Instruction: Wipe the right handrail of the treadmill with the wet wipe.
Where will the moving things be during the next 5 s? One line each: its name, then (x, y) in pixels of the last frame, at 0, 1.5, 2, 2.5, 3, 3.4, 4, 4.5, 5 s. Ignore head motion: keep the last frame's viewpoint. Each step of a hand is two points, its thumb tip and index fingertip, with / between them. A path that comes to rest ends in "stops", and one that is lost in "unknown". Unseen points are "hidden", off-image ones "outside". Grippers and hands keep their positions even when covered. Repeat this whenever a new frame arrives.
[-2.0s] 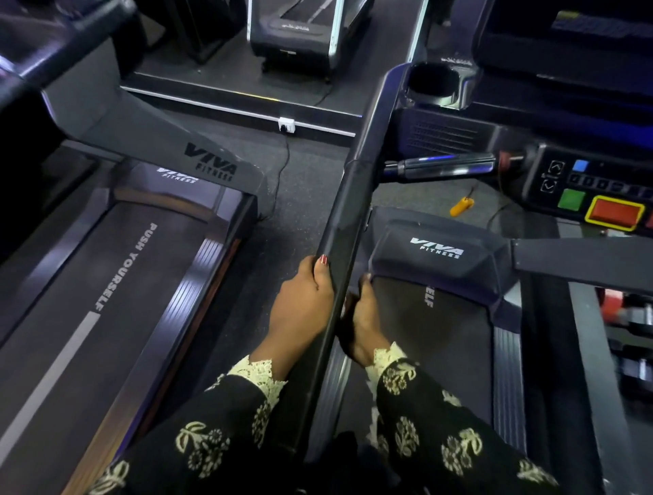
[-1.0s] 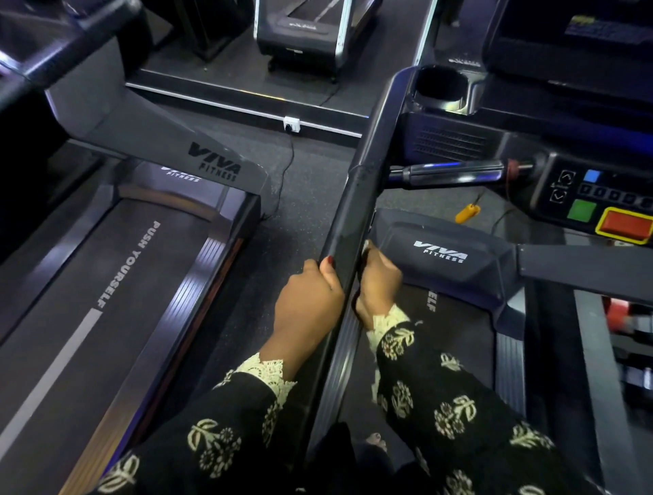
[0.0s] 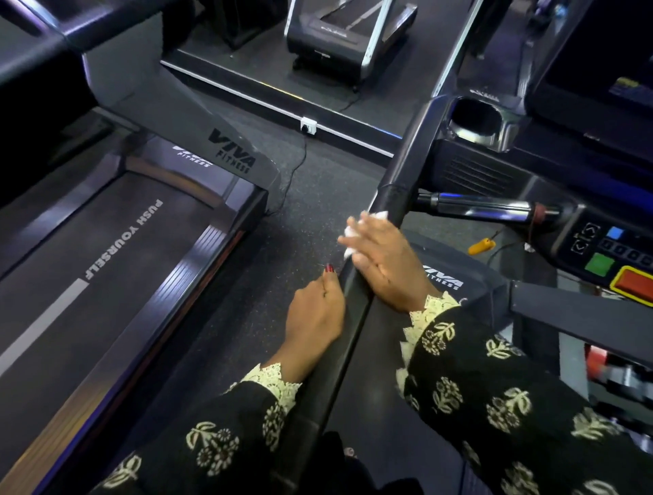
white wet wipe: (360, 231) (364, 218) (394, 201) (410, 216) (405, 221) (402, 224) (397, 229) (402, 219) (412, 215)
left hand: (327, 262)/(342, 286) (328, 223)/(363, 244) (348, 243)/(353, 252) (358, 242)/(360, 249) (358, 241)/(360, 262) (355, 241)/(354, 267) (358, 239)/(350, 263) (361, 232)/(355, 256) (380, 202)/(374, 227)
right hand: (350, 258)/(339, 242) (338, 234)/(359, 199) (377, 215)/(403, 189) (408, 207)/(377, 220) (406, 241)/(369, 238) (398, 243)/(361, 247) (393, 228)/(377, 229) (397, 219)/(384, 219) (408, 223)/(413, 209)

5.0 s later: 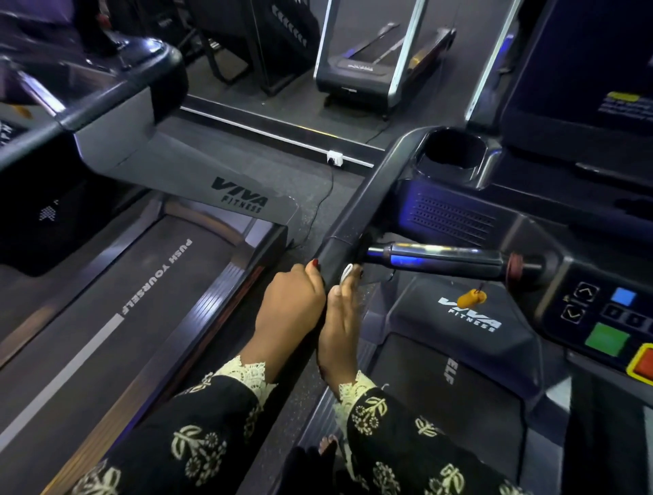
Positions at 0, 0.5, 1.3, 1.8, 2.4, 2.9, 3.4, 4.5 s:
white wet wipe: (347, 272) (348, 242) (378, 213) (339, 225) (333, 239) (315, 243) (319, 251) hidden
left hand: (312, 258)/(310, 285) (314, 245)/(315, 280) (317, 244)/(320, 271) (313, 237)/(319, 271) (300, 243)/(305, 271) (283, 236)/(300, 260) (275, 225)/(291, 251) (335, 229)/(329, 212)
right hand: (335, 285)/(355, 264) (346, 256)/(357, 230) (345, 211)/(383, 222) (327, 243)/(339, 212) (342, 252)/(324, 227) (307, 233)/(322, 242) (306, 240)/(330, 235) (349, 193)/(364, 229)

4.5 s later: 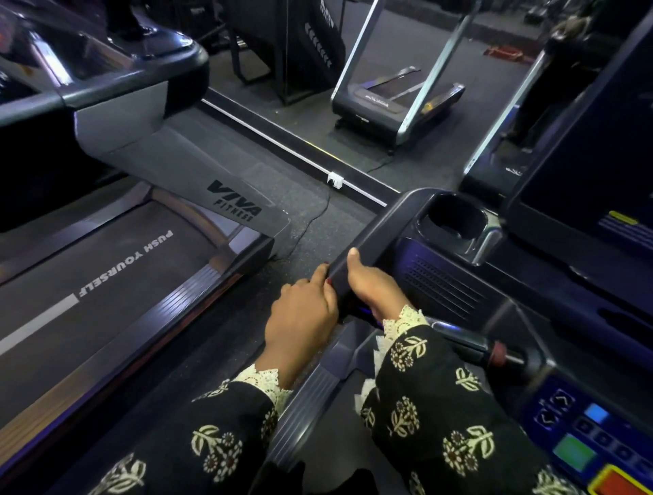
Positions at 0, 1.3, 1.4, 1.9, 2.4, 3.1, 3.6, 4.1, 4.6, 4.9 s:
white wet wipe: hidden (366, 245) (381, 231) (361, 231) (361, 230) (362, 229) (401, 206) (396, 198) (374, 220) (381, 206)
left hand: (328, 279)/(325, 258) (335, 266)/(336, 261) (336, 266)/(337, 263) (335, 260)/(338, 268) (294, 230)/(293, 247) (343, 216)/(336, 251) (361, 228)/(357, 245) (372, 219)/(366, 236) (375, 223)/(366, 233) (376, 223)/(366, 231)
right hand: (349, 244)/(356, 278) (364, 260)/(367, 230) (372, 249)/(382, 220) (357, 237)/(354, 230) (329, 248)/(346, 253) (360, 243)/(367, 216) (378, 217)/(410, 199) (396, 205)/(395, 190) (374, 199)/(382, 208) (387, 204)/(384, 202)

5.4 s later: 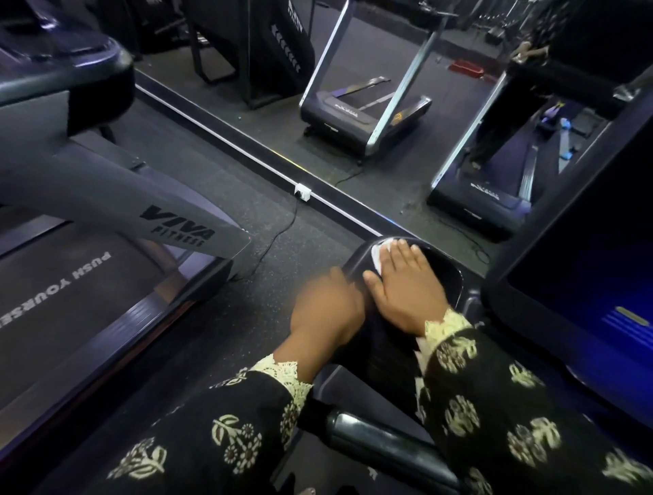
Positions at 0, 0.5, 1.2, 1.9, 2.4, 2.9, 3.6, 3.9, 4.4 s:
white wet wipe: (381, 254) (372, 231) (385, 235) hidden hidden hidden (468, 288) (421, 316) (391, 307)
left hand: (352, 283)/(338, 281) (363, 277)/(348, 273) (364, 271)/(349, 271) (373, 269)/(359, 242) (372, 270)/(359, 245) (371, 272)/(357, 253) (370, 274)/(357, 259) stops
right hand: (368, 273)/(385, 243) (374, 229)/(379, 239) (370, 249)/(395, 227) (408, 236)/(444, 265) unknown

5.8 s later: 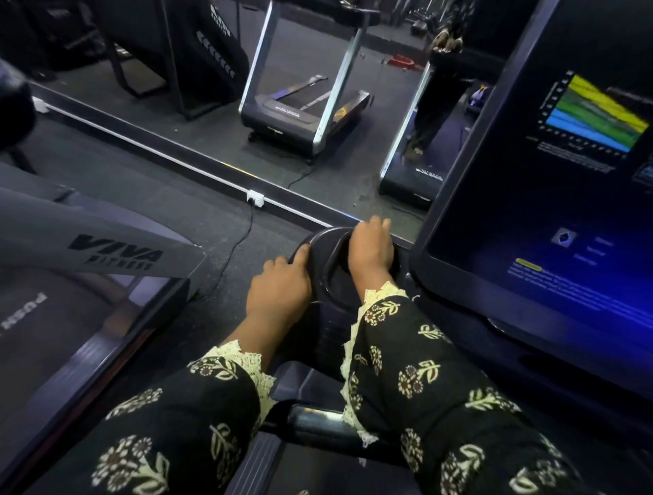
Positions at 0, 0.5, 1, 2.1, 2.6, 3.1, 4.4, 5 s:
white wet wipe: hidden hidden (337, 266) hidden hidden hidden (363, 249) (345, 264)
right hand: (370, 231)/(362, 227) (380, 283)/(373, 279) (347, 264)/(343, 267) (359, 262)/(359, 259) (359, 273)/(352, 274) (372, 261)/(374, 259) (377, 244)/(377, 235) (347, 261)/(349, 265)

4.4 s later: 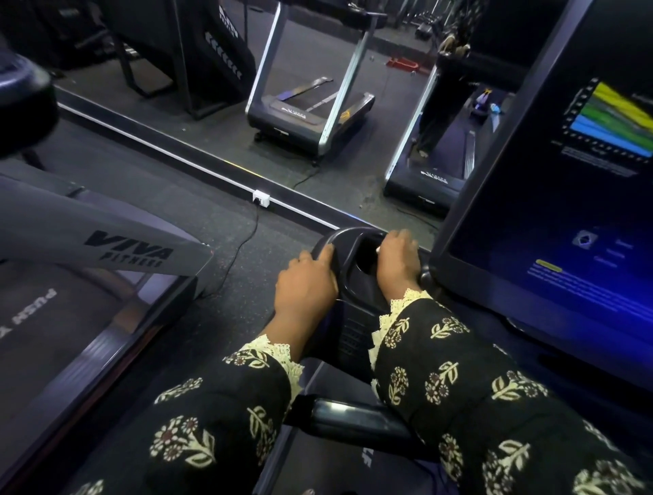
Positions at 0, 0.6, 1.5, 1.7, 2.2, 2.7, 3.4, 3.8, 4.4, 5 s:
white wet wipe: (379, 249) (361, 264) (328, 310) (334, 323) (348, 355) (323, 319) (311, 336) (298, 369) (275, 425) (270, 439)
left hand: (326, 265)/(329, 238) (326, 267)/(331, 240) (317, 276)/(327, 253) (311, 286)/(320, 261) (299, 306)/(309, 278) (302, 319)/(308, 287) (294, 321)/(305, 290) (292, 321)/(303, 289) (297, 341)/(300, 307) (300, 361)/(298, 313)
right hand: (392, 244)/(392, 235) (364, 261)/(364, 265) (348, 319)/(334, 309) (329, 355)/(322, 345) (361, 341)/(355, 338) (337, 339)/(328, 332) (309, 348)/(306, 351) (307, 371)/(301, 379) (267, 447)/(268, 431) (265, 436)/(259, 477)

